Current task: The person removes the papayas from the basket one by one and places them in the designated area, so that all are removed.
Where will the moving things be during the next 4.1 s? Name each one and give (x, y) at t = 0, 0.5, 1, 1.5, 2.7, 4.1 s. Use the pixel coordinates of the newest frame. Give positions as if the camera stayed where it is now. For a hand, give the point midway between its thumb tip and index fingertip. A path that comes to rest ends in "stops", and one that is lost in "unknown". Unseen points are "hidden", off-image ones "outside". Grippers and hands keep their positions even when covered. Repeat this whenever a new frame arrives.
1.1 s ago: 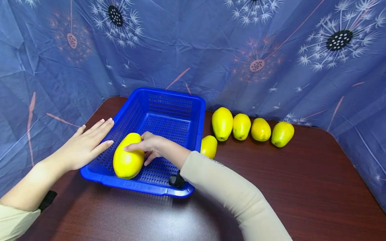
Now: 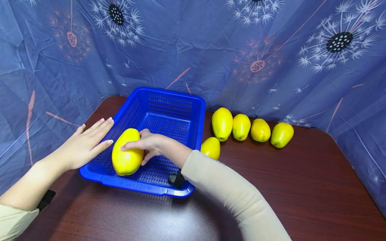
large yellow papaya: (127, 153) (129, 146) (130, 137) (131, 130) (163, 119) (202, 127)
right hand: (133, 144) (136, 136) (139, 126) (141, 119) (173, 108) (214, 117)

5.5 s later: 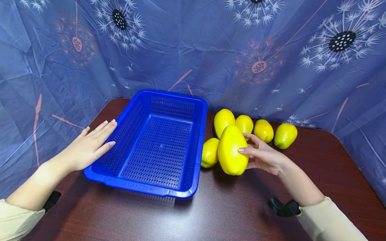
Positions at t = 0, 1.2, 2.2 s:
large yellow papaya: (233, 151) (237, 162) (236, 162)
right hand: (244, 141) (247, 153) (250, 154)

